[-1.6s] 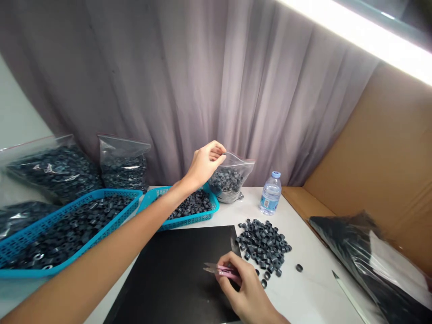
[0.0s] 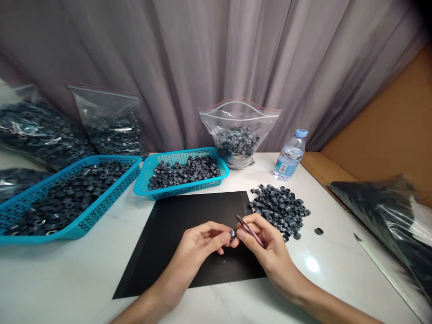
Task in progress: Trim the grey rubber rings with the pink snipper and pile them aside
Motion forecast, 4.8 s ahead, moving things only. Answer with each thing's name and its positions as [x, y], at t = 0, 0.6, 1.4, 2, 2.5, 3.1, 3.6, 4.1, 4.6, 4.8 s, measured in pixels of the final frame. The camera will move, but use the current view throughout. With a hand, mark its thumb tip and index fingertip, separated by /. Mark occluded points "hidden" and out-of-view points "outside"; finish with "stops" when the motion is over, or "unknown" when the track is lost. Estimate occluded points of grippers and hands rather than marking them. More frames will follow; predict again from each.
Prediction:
pink thread snipper: [250, 231] [247, 220] [247, 233] [237, 236] stops
grey rubber ring: [233, 234] [227, 239] [218, 231] [219, 229] [220, 235] [222, 237] stops
left hand: [231, 233]/[234, 237] [223, 231]/[224, 237] [221, 234]/[222, 227] [216, 232]/[220, 222] [220, 236]/[222, 230] [220, 240]/[223, 233] stops
right hand: [240, 230]/[239, 232] [247, 223]/[244, 235] [241, 239]/[241, 239] [245, 245]/[234, 220] [243, 246]/[231, 223] [246, 243]/[233, 223] stops

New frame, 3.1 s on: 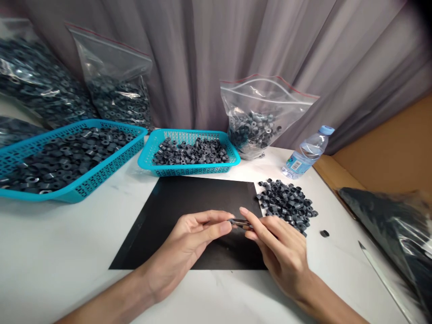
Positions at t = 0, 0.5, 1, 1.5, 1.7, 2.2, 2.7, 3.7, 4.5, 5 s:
pink thread snipper: [246, 225] [245, 227] [246, 227] [246, 228] [247, 227] [250, 230] [254, 226] [257, 209] [247, 219] [227, 219]
grey rubber ring: [232, 221] [231, 224] [232, 225] [232, 225] [233, 224] [236, 228] [235, 225] [237, 230] [228, 225] [216, 214]
left hand: [230, 225]/[232, 218] [233, 224]/[234, 220] [232, 226]/[236, 222] [231, 225]/[233, 221] [233, 225]/[234, 220] [234, 230]/[236, 224] [234, 227]/[237, 221] [236, 228]/[241, 225] [225, 233]/[233, 221] [215, 222]/[219, 214]
right hand: [253, 232]/[246, 210] [253, 233]/[246, 212] [253, 234]/[248, 212] [253, 232]/[247, 212] [254, 232]/[247, 213] [258, 235]/[252, 215] [261, 231]/[252, 207] [255, 213]/[255, 210] [248, 222]/[244, 216] [246, 232]/[228, 207]

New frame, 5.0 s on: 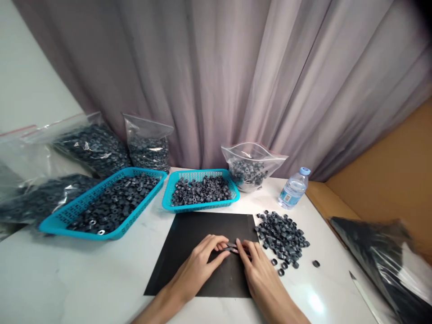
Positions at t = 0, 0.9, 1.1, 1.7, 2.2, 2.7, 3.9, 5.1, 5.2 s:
grey rubber ring: [227, 246] [217, 234] hidden hidden hidden hidden hidden hidden hidden
open clear zip bag of rings: [251, 167] [251, 167] [251, 167] [251, 167] [252, 180] [254, 160] [258, 161] stops
left hand: [227, 252]/[230, 245] [216, 236]/[219, 232] [211, 236]/[216, 234] [191, 217]/[193, 207] [187, 214]/[186, 216] [190, 213]/[189, 215] [192, 214]/[189, 214] [197, 214]/[189, 207] [197, 214]/[189, 207]
right hand: [253, 262]/[237, 239] [226, 236]/[220, 234] [249, 181]/[244, 179] [245, 162]/[241, 157] [221, 186]/[219, 186] [233, 156]/[231, 149] [260, 166]/[266, 163] [208, 184]/[210, 179] [208, 184]/[210, 179]

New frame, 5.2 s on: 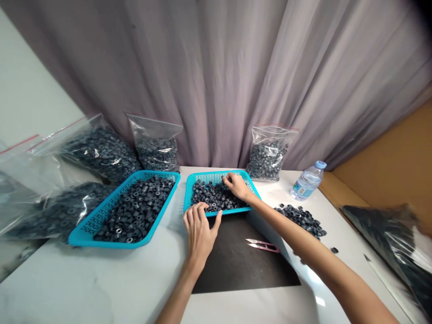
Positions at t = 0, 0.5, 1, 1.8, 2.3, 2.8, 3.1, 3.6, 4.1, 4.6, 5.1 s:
handful of grey rubber rings: hidden hidden hidden hidden [225, 198] [218, 197] [212, 197] [204, 220] [223, 243] [228, 238] [233, 232]
left hand: [220, 213]/[210, 206] [219, 212]/[211, 207] [217, 213]/[210, 208] [227, 194]/[225, 187] [230, 197]/[229, 189] unknown

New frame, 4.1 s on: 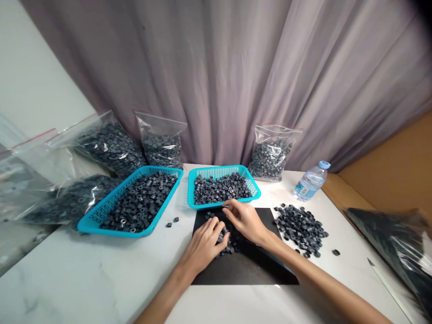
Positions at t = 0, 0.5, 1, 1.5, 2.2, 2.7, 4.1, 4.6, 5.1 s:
handful of grey rubber rings: [220, 236] [225, 232] [230, 223] stops
grey rubber ring: hidden hidden hidden hidden hidden [244, 218] [252, 245] [258, 235] [256, 229]
grey rubber ring: hidden hidden hidden hidden hidden hidden hidden [237, 229] [249, 225]
left hand: [224, 232]/[225, 233] [225, 230]/[228, 217] [193, 213]/[195, 217] [182, 218]/[179, 217] [208, 219]/[207, 223] [223, 228]/[225, 222] [249, 244]/[252, 240] [238, 226]/[240, 225] [247, 224]/[252, 218]
right hand: [226, 209]/[223, 207] [239, 219]/[237, 217] [245, 209]/[241, 212] [252, 235]/[246, 225] [249, 224]/[247, 220] [248, 220]/[243, 219] [257, 253]/[255, 247] [265, 237]/[260, 239] [263, 233]/[258, 232]

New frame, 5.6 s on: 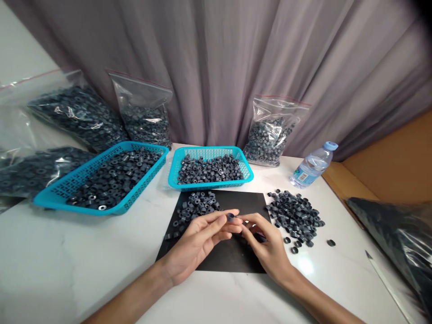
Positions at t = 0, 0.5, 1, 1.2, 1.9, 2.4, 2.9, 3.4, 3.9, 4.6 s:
grey rubber ring: [244, 222] [244, 219] [243, 216] [242, 220] [237, 224] [235, 227] [230, 223] hidden hidden hidden
grey rubber ring: [229, 217] [233, 221] [232, 220] [232, 221] [229, 227] [224, 234] hidden hidden hidden hidden
left hand: [226, 215]/[237, 211] [229, 221]/[237, 212] [229, 219]/[237, 216] [229, 219]/[235, 220] [224, 224]/[233, 221] [225, 221]/[232, 220] [219, 209]/[221, 221] [211, 202]/[203, 216] [220, 219]/[225, 222] [231, 225]/[238, 222]
right hand: [242, 227]/[238, 222] [239, 228]/[235, 222] [248, 220]/[245, 218] [246, 224]/[244, 219] [243, 227]/[237, 221] [242, 227]/[233, 219] [239, 226]/[233, 217] [232, 235]/[222, 213] [241, 225]/[237, 215] [243, 231]/[239, 223]

